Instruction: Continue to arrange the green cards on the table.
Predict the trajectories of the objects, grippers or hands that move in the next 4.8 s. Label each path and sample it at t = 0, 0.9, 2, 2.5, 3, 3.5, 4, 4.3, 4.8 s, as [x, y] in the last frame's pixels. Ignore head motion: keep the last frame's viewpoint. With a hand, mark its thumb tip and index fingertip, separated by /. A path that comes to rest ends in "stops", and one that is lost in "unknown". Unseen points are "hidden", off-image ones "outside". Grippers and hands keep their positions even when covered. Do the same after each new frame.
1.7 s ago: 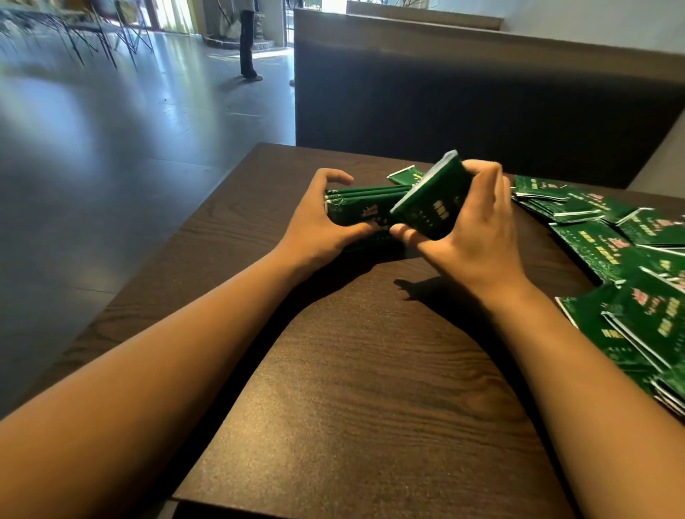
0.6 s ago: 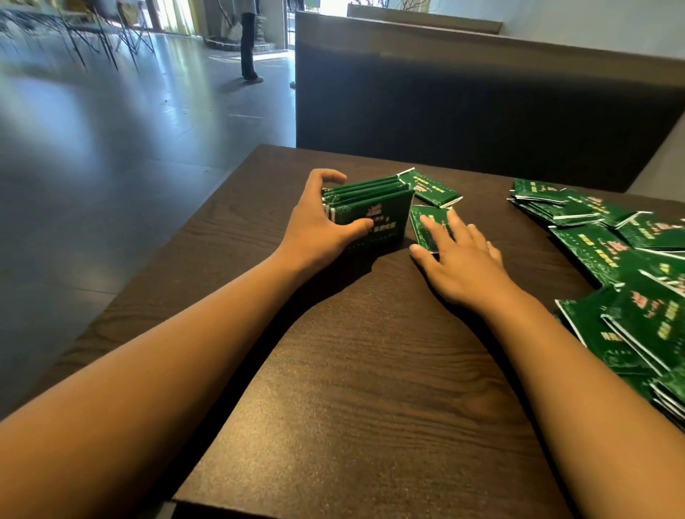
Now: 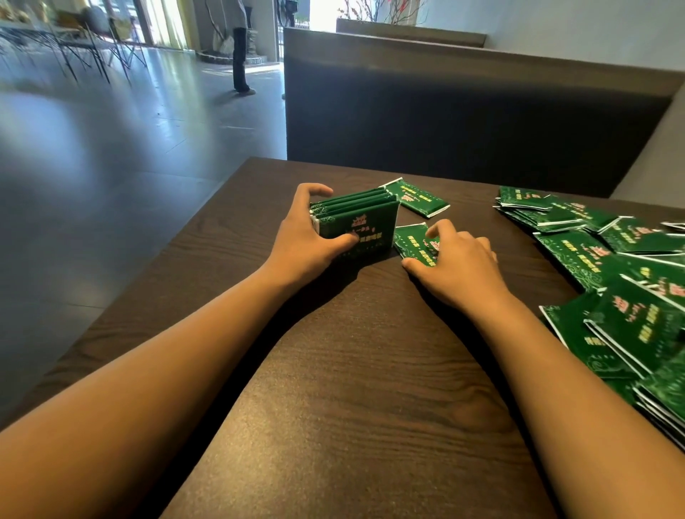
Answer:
stack of green packets: [358, 223] [358, 227] [378, 236] [394, 228] [465, 245] [329, 198] [338, 216] [349, 234] [345, 235]
green packet: [420, 244] [447, 237] [382, 254] [397, 240] [470, 254] [336, 206] [343, 224] [353, 244] [349, 244]
green packet: hidden hidden hidden hidden [654, 327] [437, 252] [441, 230] [444, 245] [450, 246]
small pile of green packets: [615, 342] [615, 342] [615, 342] [615, 342] [564, 346] [409, 281] [424, 246] stops
left hand: [356, 238]/[332, 194] [351, 239]/[333, 191] [379, 262]/[357, 192] [386, 245]/[371, 200] [457, 264]/[437, 220] [325, 220]/[297, 183] [332, 234]/[311, 191] [342, 253]/[326, 201] [339, 248]/[316, 194]
right hand: [400, 260]/[427, 238] [473, 225]/[462, 219] [389, 234]/[394, 198] [449, 239]/[464, 189] [660, 385]/[640, 322] [412, 284]/[434, 251] [434, 226]/[439, 221] [457, 248]/[450, 214] [457, 237]/[461, 223]

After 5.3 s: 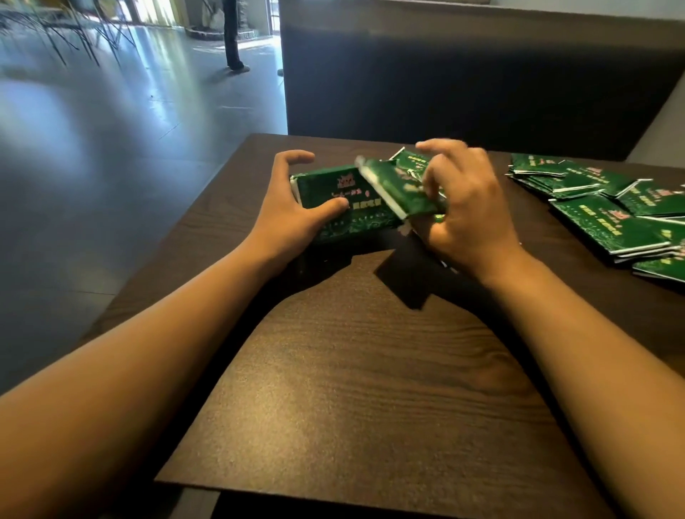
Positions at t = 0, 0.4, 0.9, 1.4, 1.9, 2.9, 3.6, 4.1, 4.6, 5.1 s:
stack of green packets: [340, 202] [335, 202] [354, 206] [362, 209] [357, 207] [347, 203] [349, 204] [353, 210] [349, 199] [350, 202]
green packet: [399, 190] [386, 213] [370, 223] [366, 222] [359, 217] [351, 211] hidden hidden hidden hidden
green packet: hidden [476, 219] [476, 219] [476, 219] [433, 192] [445, 174] [369, 227] [360, 221] [352, 211] [353, 214]
left hand: [344, 204]/[314, 161] [350, 208]/[321, 164] [359, 222]/[333, 166] [368, 236]/[340, 163] [349, 222]/[329, 168] [344, 215]/[317, 167] [345, 183]/[330, 164] [350, 222]/[330, 160] [347, 220]/[321, 160] [349, 222]/[323, 166]
right hand: [428, 204]/[429, 193] [399, 239]/[410, 204] [385, 231]/[388, 196] [380, 230]/[369, 168] [435, 199]/[428, 171] [462, 184]/[455, 153] [396, 209]/[389, 187] [372, 235]/[359, 171] [400, 214]/[398, 166] [400, 238]/[410, 208]

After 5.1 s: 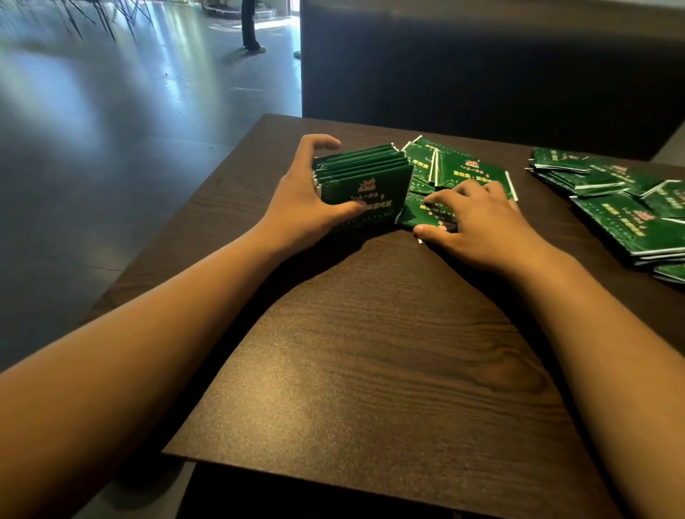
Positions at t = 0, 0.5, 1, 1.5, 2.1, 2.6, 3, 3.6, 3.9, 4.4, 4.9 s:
stack of green packets: [364, 187] [362, 187] [362, 186] [361, 187] [359, 186] [365, 191] [373, 198] [358, 180] stops
green packet: [432, 212] [429, 207] [436, 210] [444, 178] [447, 161] [408, 198] [379, 212] [361, 195] [363, 199] [362, 197] [359, 194]
green packet: hidden hidden hidden [439, 220] [439, 220] [439, 220] [439, 220] [439, 220] [456, 226] [429, 222] [438, 188]
left hand: [362, 207]/[339, 148] [360, 206]/[338, 149] [360, 206]/[337, 149] [359, 204]/[336, 149] [359, 203]/[335, 150] [372, 221]/[348, 150] [369, 220]/[348, 146] [359, 202]/[331, 140] [360, 204]/[332, 142] [361, 201]/[330, 142] [358, 199]/[325, 143]
right hand: [414, 227]/[425, 197] [418, 233]/[431, 175] [413, 235]/[437, 182] [419, 218]/[459, 133] [469, 168]/[467, 142] [429, 195]/[419, 157] [384, 209]/[388, 151] [405, 236]/[403, 154] [429, 252]/[408, 217] [417, 237]/[408, 198] [455, 179]/[443, 141]

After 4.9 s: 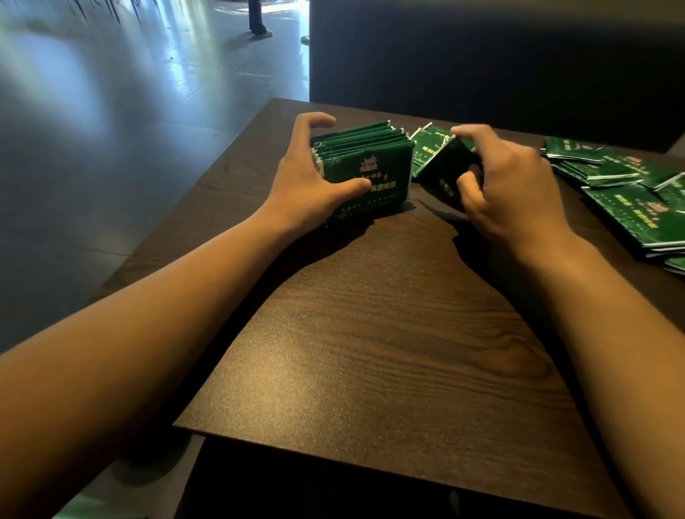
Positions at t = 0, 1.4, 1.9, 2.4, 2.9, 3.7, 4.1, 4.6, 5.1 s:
stack of green packets: [364, 169] [382, 183] [394, 192] [392, 192] [378, 168] [369, 167] stops
green packet: [449, 173] [408, 206] [399, 211] [392, 214] [379, 185] [372, 182] stops
green packet: [483, 165] [483, 165] [483, 165] [483, 165] [483, 165] [452, 176] [454, 182] [466, 174] [481, 154]
left hand: [366, 184]/[333, 127] [391, 210]/[363, 136] [375, 210]/[367, 134] [386, 219]/[359, 130] [372, 189]/[338, 118] [371, 184]/[332, 120] [368, 186]/[332, 124] stops
right hand: [466, 165]/[455, 126] [411, 186]/[410, 170] [429, 152]/[435, 129] [401, 173]/[414, 139] [446, 174]/[471, 128] [446, 194]/[461, 167] [445, 191]/[469, 160] [449, 198]/[492, 121] [509, 150]/[509, 136]

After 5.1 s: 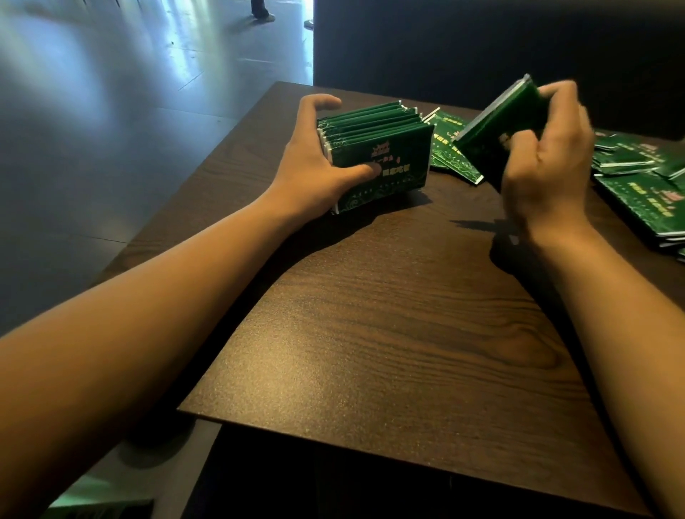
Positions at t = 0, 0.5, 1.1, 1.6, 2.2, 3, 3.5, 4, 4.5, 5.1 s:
stack of green packets: [377, 155] [380, 160] [405, 174] [386, 148] [359, 132] [359, 138] [373, 155] [370, 156] [393, 163] [391, 163]
green packet: [501, 131] [426, 178] [410, 192] [387, 167] [361, 140] [361, 144] [379, 166] hidden hidden hidden
green packet: hidden hidden hidden [458, 144] [437, 151] [444, 171] [479, 171] [423, 156] [404, 184] [397, 193]
left hand: [373, 171]/[340, 109] [395, 185]/[357, 111] [388, 199]/[371, 118] [382, 167]/[347, 106] [365, 152]/[322, 96] [365, 156]/[322, 100] [372, 174]/[339, 112] [385, 179]/[348, 118] [380, 196]/[358, 113] [396, 202]/[359, 107]
right hand: [523, 133]/[523, 119] [432, 172]/[432, 144] [418, 162]/[439, 116] [443, 155]/[462, 107] [413, 178]/[430, 145] [433, 159]/[447, 150] [501, 167]/[497, 154] [427, 193]/[435, 175] [423, 173]/[419, 109] [397, 193]/[390, 118]

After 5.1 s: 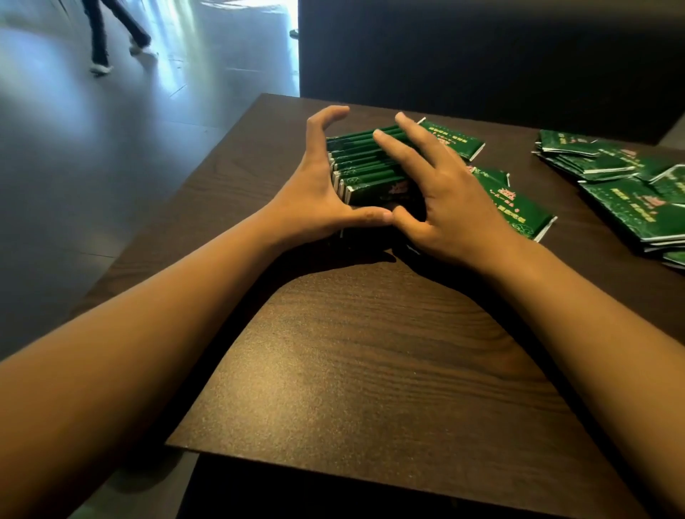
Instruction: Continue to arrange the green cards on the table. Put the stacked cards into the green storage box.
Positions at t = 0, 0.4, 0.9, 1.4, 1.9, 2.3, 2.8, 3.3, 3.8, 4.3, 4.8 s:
stack of green packets: [380, 177] [388, 184] [387, 184] [380, 183] [390, 182] [386, 186] [273, 268] outside outside outside outside
green packet: [387, 205] [392, 206] [390, 208] [382, 208] [394, 205] [387, 203] [272, 284] outside outside outside outside
left hand: [387, 215]/[347, 121] [368, 212]/[351, 125] [379, 216]/[348, 116] [382, 211]/[346, 115] [372, 216]/[349, 128] [364, 212]/[344, 137] [235, 307]/[218, 232] outside outside outside outside
right hand: [387, 205]/[378, 132] [428, 136]/[436, 103] [419, 147]/[406, 127] [388, 183]/[388, 135] [397, 178]/[445, 106] [401, 203]/[437, 117] [288, 307]/[304, 212] outside outside outside outside

